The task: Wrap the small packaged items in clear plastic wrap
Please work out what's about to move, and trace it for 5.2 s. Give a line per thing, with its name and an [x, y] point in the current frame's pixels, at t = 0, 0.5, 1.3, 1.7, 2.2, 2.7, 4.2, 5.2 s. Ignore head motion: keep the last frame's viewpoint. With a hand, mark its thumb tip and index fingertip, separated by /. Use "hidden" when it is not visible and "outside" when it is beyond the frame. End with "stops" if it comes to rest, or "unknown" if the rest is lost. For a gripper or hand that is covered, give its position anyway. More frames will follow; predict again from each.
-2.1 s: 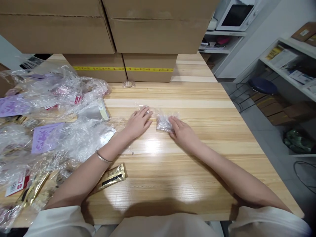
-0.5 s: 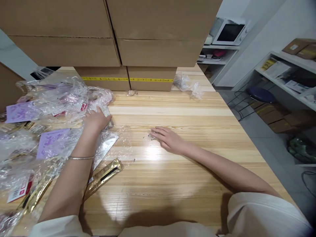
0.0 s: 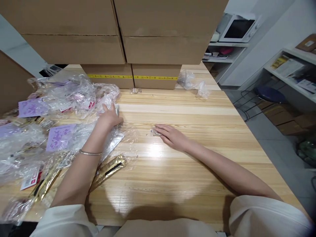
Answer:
silver foil pouch with green edge: [113, 114] [153, 122] [151, 116] [151, 116] [151, 116] [151, 116] [179, 119] [191, 144]
small bagged metal trinket: [155, 132] [160, 128] [167, 123] [170, 122] [170, 122] hidden hidden [173, 125]
clear plastic wrap sheet: [86, 138] [86, 138] [99, 137] [156, 137] [189, 146] [209, 152] [183, 166] [183, 166]
left hand: [124, 120]/[112, 104] [149, 130]/[158, 115] [139, 129]/[135, 130] [150, 106]/[145, 107] [161, 134]/[151, 133] [171, 141]/[169, 143] [170, 124]/[178, 112] [172, 130]/[175, 123]
right hand: [161, 136]/[152, 129] [168, 127]/[163, 119] [166, 130]/[162, 119] [165, 149]/[156, 120] [200, 108]/[201, 112] unknown

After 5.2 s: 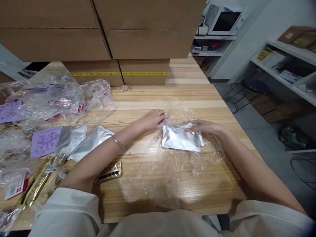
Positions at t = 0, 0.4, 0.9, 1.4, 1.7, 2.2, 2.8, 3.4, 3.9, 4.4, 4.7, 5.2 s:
silver foil pouch with green edge: [182, 138] [171, 136] [170, 141] [170, 141] [154, 128] [161, 124] [169, 133] [163, 137] [167, 139] [167, 136] [163, 138] [164, 126]
small bagged metal trinket: [163, 120] [137, 105] [160, 124] [160, 124] [160, 124] [167, 128] [172, 131] hidden hidden [170, 133] hidden hidden
clear plastic wrap sheet: [168, 158] [168, 158] [165, 153] [152, 139] [152, 146] [154, 150] [154, 150] [161, 127] [161, 123] [160, 121] [161, 122] [161, 120]
left hand: [163, 126]/[167, 118] [143, 112]/[139, 107] [163, 112]/[156, 106] [130, 100]/[129, 102] [140, 110]/[140, 105] [164, 136]/[165, 114] [169, 145]/[176, 122] [138, 133]/[143, 129] [162, 160]/[168, 139] [148, 146]/[163, 132] [147, 145]/[162, 132] [140, 129]/[140, 132]
right hand: [187, 131]/[182, 129] [176, 130]/[173, 128] [176, 113]/[179, 111] [164, 104]/[162, 95] [161, 137]/[153, 116] [181, 140]/[178, 143] [180, 164]/[169, 162] [178, 130]/[177, 127] [171, 125]/[173, 127] [177, 123]/[177, 118] [174, 149]/[166, 129] [177, 127]/[183, 132]

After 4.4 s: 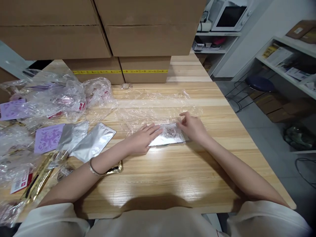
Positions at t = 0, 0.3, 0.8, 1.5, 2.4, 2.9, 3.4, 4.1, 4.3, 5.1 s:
silver foil pouch with green edge: [167, 135] [163, 136] [164, 125] [161, 125] [158, 123] [154, 117] [151, 119] [153, 121] [151, 118] [170, 81]
clear plastic wrap sheet: [160, 120] [161, 121] [161, 118] [161, 120] [158, 122] [158, 118] [155, 118] [153, 123] [152, 120] [170, 81]
left hand: [148, 144]/[163, 131] [147, 144]/[162, 131] [140, 127]/[140, 130] [140, 137]/[153, 127] [137, 125]/[141, 116] [135, 119]/[139, 116] [146, 115]/[147, 114] [146, 123]/[148, 116] [144, 115]/[144, 111] [115, 112]/[112, 106]
right hand: [177, 121]/[178, 116] [174, 147]/[166, 128] [177, 126]/[184, 130] [177, 133]/[168, 126] [174, 122]/[172, 109] [160, 124]/[155, 110] [156, 126]/[146, 117] [166, 119]/[160, 118] [166, 116]/[161, 114] unknown

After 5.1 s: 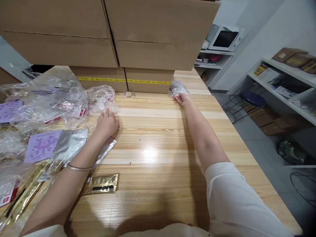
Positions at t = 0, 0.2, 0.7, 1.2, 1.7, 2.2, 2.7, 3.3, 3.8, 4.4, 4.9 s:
clear plastic wrap sheet: [103, 102] [102, 103] [138, 128] [160, 164] [162, 165] [160, 162] [158, 166] [158, 166] [158, 166] [160, 157] [163, 143]
small pink trinket: hidden hidden [114, 114] [147, 121] [147, 121] [147, 117] [151, 112] [158, 156] hidden hidden [157, 156]
gold sachet with black stripe: [101, 184] [101, 184] [101, 184] [101, 184] [101, 184] [101, 184] [101, 184] [127, 157] [155, 157] stops
left hand: [117, 119]/[114, 113] [116, 117]/[114, 111] [164, 156]/[175, 144] [154, 145]/[151, 127] [153, 161]/[153, 132] [151, 166]/[154, 136] [141, 149]/[139, 146] [135, 161]/[141, 141] [151, 154]/[162, 148] [131, 169]/[135, 168] [130, 145]/[128, 150]

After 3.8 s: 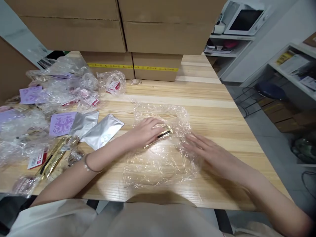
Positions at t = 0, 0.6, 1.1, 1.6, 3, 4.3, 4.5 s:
clear plastic wrap sheet: [160, 146] [164, 139] [167, 128] [170, 127] [165, 121] stops
gold sachet with black stripe: [159, 136] [158, 139] [158, 139] [155, 130] [155, 125] [158, 121] [160, 120]
left hand: [155, 134]/[165, 129] [137, 145]/[140, 146] [136, 127]/[134, 131] [163, 150]/[167, 129] [135, 131]/[141, 129] [145, 117]/[147, 119] [145, 118]/[148, 113]
right hand: [207, 153]/[183, 143] [192, 145]/[188, 145] [203, 133]/[206, 140] [191, 113]/[190, 115] [192, 128]/[186, 128] [186, 121]/[184, 120] [186, 119]/[188, 114]

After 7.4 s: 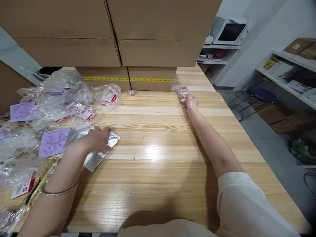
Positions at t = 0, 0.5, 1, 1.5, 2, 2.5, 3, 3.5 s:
clear plastic wrap sheet: [182, 93] [179, 84] stops
gold sachet with black stripe: [182, 93] [179, 84] stops
plain silver foil pouch: [101, 149] [130, 155] [149, 158] stops
clear plastic wrap sheet: [107, 95] [107, 95] [109, 97] [158, 117] [172, 115] [174, 115] [177, 112] [180, 111]
small packet with red and white label: [110, 97] [110, 97] [110, 100] [159, 123] [159, 122] [163, 120] [167, 118] hidden
left hand: [110, 149]/[109, 132] [144, 143]/[143, 130] [121, 110]/[121, 107] [169, 143]/[173, 140] [163, 126]/[155, 117] [160, 128]/[164, 120] [166, 112]/[164, 106] [167, 117]/[165, 107]
right hand: [185, 93]/[185, 95] [178, 100]/[184, 92] [166, 125]/[166, 116] [164, 125]/[169, 110] [179, 110]/[167, 115] [183, 111]/[178, 114] [191, 109]/[185, 112] [190, 108]/[187, 109]

